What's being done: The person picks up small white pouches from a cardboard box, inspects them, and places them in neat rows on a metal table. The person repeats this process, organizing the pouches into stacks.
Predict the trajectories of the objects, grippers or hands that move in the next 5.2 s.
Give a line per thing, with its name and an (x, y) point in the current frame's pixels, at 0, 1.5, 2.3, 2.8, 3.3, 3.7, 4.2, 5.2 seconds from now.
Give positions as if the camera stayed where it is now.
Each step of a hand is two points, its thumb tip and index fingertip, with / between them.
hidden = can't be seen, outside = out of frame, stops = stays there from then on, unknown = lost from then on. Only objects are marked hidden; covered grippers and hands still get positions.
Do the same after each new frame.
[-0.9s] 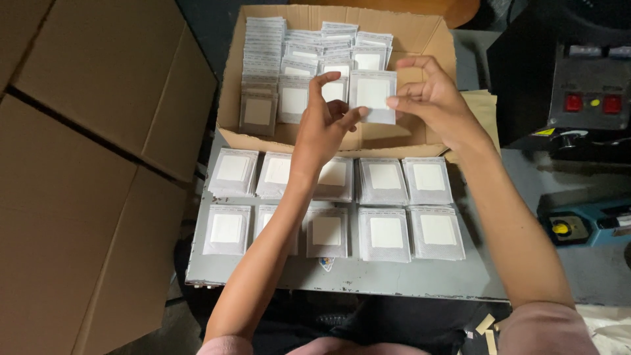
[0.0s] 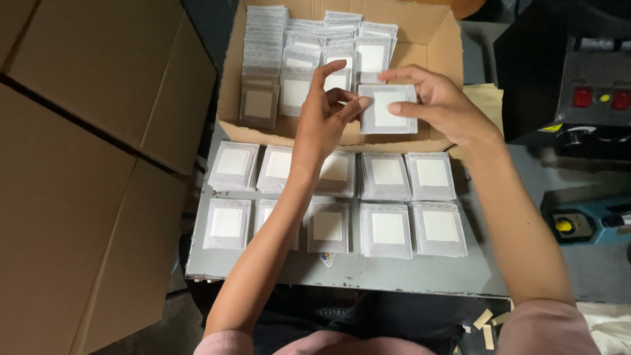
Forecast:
small white pouch: (388, 108) (378, 110) (372, 108) (371, 91) (375, 90) (376, 82) (371, 77) (377, 93)
left hand: (369, 99)/(348, 67) (361, 103)/(346, 71) (361, 96)/(341, 61) (365, 102)/(348, 82) (361, 97)/(356, 101) (370, 114)/(356, 92) (362, 105)/(352, 85) (359, 97)/(356, 112)
right hand: (390, 108)/(378, 79) (392, 89)/(391, 101) (385, 109)/(385, 114) (388, 104)/(377, 107) (390, 94)/(396, 106) (395, 87)/(395, 85) (389, 101)/(389, 76) (394, 92)/(392, 97)

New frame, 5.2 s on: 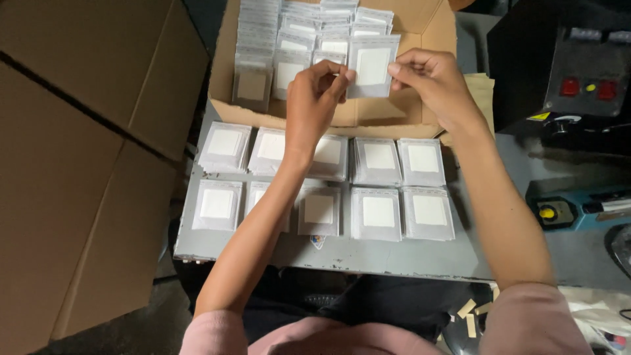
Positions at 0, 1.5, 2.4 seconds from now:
small white pouch: (373, 67) (391, 198) (377, 222)
left hand: (354, 69)/(351, 85) (373, 206)/(361, 192) (352, 225)/(349, 214)
right hand: (389, 68)/(387, 73) (411, 199)/(415, 184) (381, 248)/(385, 227)

